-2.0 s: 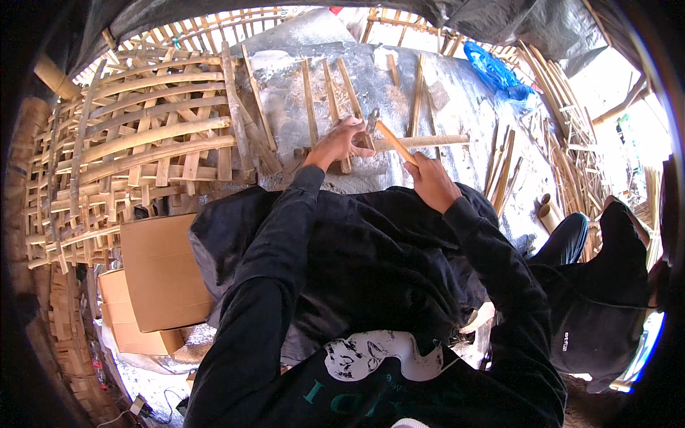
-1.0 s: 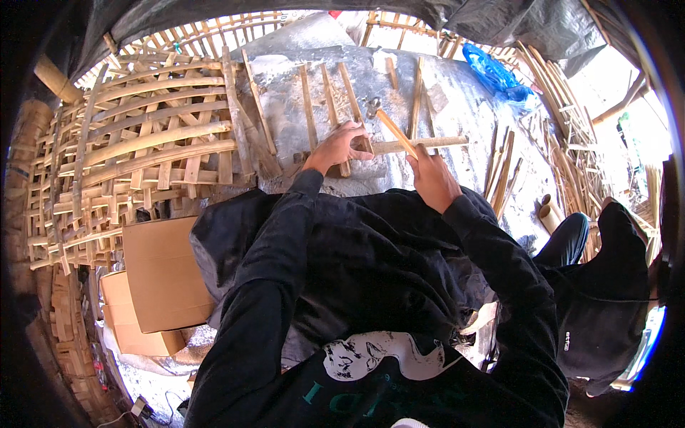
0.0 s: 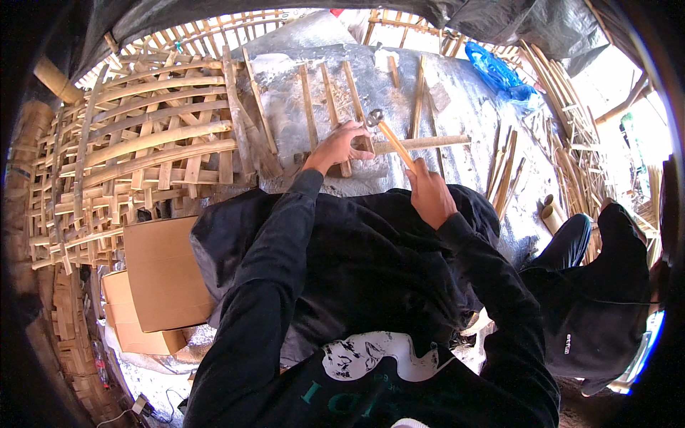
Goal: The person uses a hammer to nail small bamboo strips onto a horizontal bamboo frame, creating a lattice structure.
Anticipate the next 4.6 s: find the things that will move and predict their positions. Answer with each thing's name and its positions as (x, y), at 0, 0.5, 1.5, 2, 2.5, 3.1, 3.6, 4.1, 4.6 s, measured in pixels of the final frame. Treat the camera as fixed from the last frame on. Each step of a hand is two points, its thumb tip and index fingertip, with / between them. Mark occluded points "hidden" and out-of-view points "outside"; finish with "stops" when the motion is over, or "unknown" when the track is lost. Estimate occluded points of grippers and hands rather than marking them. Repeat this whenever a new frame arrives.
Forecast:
wooden-handled hammer: (395, 142) (391, 152) (395, 146) (387, 154) (396, 148) (397, 142) (387, 158) (381, 155) (405, 136)
right hand: (407, 176)/(416, 173) (403, 180)/(413, 177) (403, 179)/(412, 177) (399, 179)/(409, 178) (403, 178)/(413, 176) (401, 176)/(412, 173) (399, 182)/(410, 181) (393, 179)/(402, 175) (408, 169)/(417, 168)

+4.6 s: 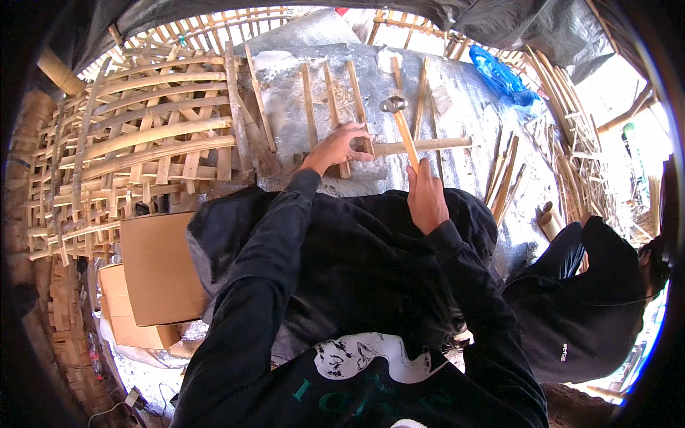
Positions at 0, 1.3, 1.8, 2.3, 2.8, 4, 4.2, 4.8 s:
wooden-handled hammer: (407, 138) (392, 163) (389, 148) (408, 137) (441, 151) (463, 149) (466, 147) (451, 143)
bamboo frame with three strips: (369, 149) (371, 150) (367, 149) (367, 152) (365, 152) (367, 114) (346, 76) (320, 102)
left hand: (373, 162)/(370, 138) (374, 163)/(369, 137) (369, 168)/(368, 138) (369, 169)/(371, 135) (343, 173)/(352, 127) (325, 141)/(339, 108) (330, 124)/(330, 100) (353, 131)/(360, 135)
right hand: (408, 171)/(417, 171) (402, 186)/(410, 180) (396, 176)/(405, 172) (411, 163)/(419, 171) (433, 164)/(427, 178) (451, 162)/(445, 174) (453, 163)/(447, 176) (440, 163)/(435, 173)

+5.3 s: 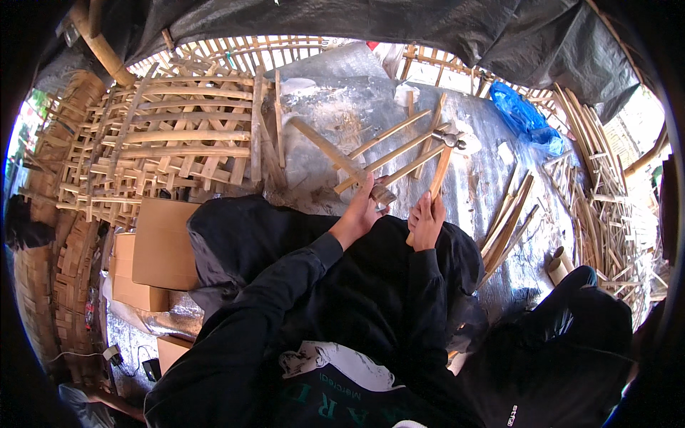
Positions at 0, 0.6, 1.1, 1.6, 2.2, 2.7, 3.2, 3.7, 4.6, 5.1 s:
wooden-handled hammer: (440, 172) (460, 176) (460, 176) (462, 179) (448, 178) (448, 178) (451, 179) (447, 178) (445, 177) (438, 191)
bamboo frame with three strips: (337, 157) (348, 174) (351, 180) (354, 181) (354, 181) (354, 181) (354, 181) (354, 181) (354, 181) (360, 185)
left hand: (369, 175)/(385, 181) (388, 203)/(385, 225) (389, 216)/(379, 237) (307, 388)/(334, 376) (194, 425)/(224, 416) (213, 417)/(247, 401) outside outside (360, 228)/(357, 224) (353, 183)/(346, 159)
right hand: (427, 192)/(423, 203) (447, 191)/(440, 205) (446, 193)/(440, 201) (449, 194)/(441, 209) (436, 194)/(432, 206) (436, 193)/(431, 206) (441, 193)/(434, 205) (439, 194)/(433, 208) (435, 194)/(430, 210) (410, 221)/(429, 224)

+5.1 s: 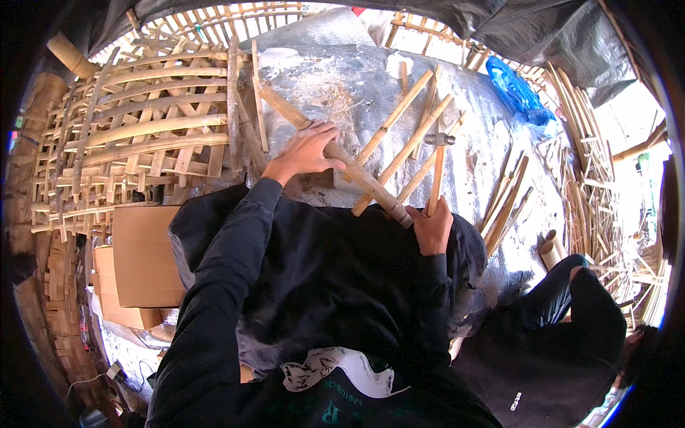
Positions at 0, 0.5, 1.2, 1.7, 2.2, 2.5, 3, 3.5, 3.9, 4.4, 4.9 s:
wooden-handled hammer: (438, 174) (435, 165) (387, 175) (378, 178) (386, 176) (383, 175) (395, 154) (383, 171) (391, 156) (380, 176) (397, 159)
left hand: (344, 167)/(335, 138) (352, 167)/(329, 148) (359, 177)/(358, 149) stops
right hand: (408, 206)/(428, 209) (420, 191)/(424, 203) (388, 202)/(391, 217) (380, 203)/(386, 215) (393, 194)/(398, 203) (389, 193)/(394, 205) (395, 184)/(400, 192) (392, 195)/(401, 202) (396, 189)/(404, 189) (387, 204)/(399, 203) (391, 195)/(401, 198)

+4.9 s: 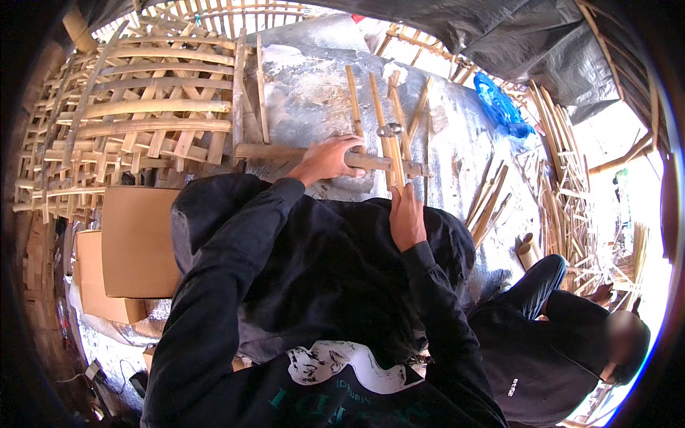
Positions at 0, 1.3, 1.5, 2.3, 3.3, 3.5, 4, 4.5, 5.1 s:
wooden-handled hammer: (396, 159) (464, 177) (517, 227) (457, 201) (446, 189) (445, 185) (440, 184) (442, 180) (436, 178)
bamboo frame with three strips: (361, 160) (365, 157) (357, 154) (382, 132) (377, 123) (376, 120) (340, 41) (272, 50) (289, 88)
left hand: (363, 177)/(361, 140) (334, 178)/(332, 133) (305, 161)/(306, 146) (323, 138)/(325, 122) (321, 135)/(321, 118) (319, 133)/(321, 116) (313, 116)/(309, 125) (312, 112)/(298, 116) (319, 125)/(321, 123)
right hand: (389, 193)/(397, 196) (437, 207)/(436, 212) (475, 190)/(460, 206) (430, 200)/(421, 218) (421, 199)/(416, 219) stops

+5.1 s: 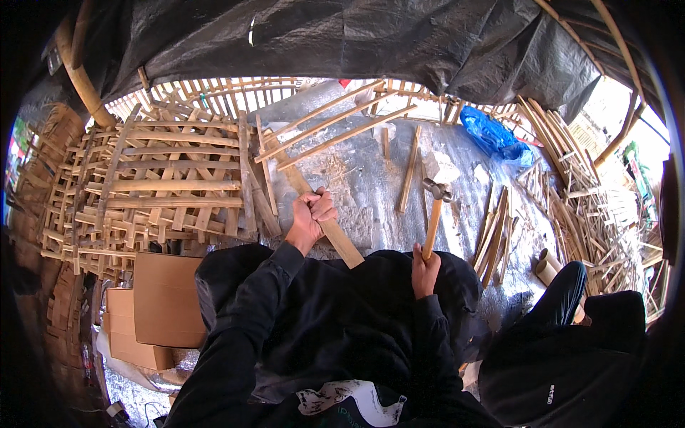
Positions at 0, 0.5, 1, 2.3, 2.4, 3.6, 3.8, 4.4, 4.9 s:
wooden-handled hammer: (432, 223) (413, 214) (408, 216) (409, 216) (410, 216) (375, 197) (372, 199) (369, 197) (365, 195)
bamboo frame with three strips: (287, 165) (318, 192) (322, 184) (311, 163) (313, 172) stops
left hand: (317, 195)/(319, 193) (334, 209)/(329, 219) (331, 207)/(328, 217) (284, 187)/(286, 194) (289, 201)/(285, 205) (305, 233)/(303, 232) (300, 234)/(294, 223) (302, 223)/(281, 215) (300, 217)/(279, 204)
right hand: (417, 244)/(418, 262) (409, 247)/(414, 259) (407, 249)/(411, 258) (404, 247)/(409, 257) (405, 247)/(410, 257) (385, 217)/(389, 215) (383, 217)/(387, 208) (382, 220)/(386, 209) (377, 217)/(373, 207)

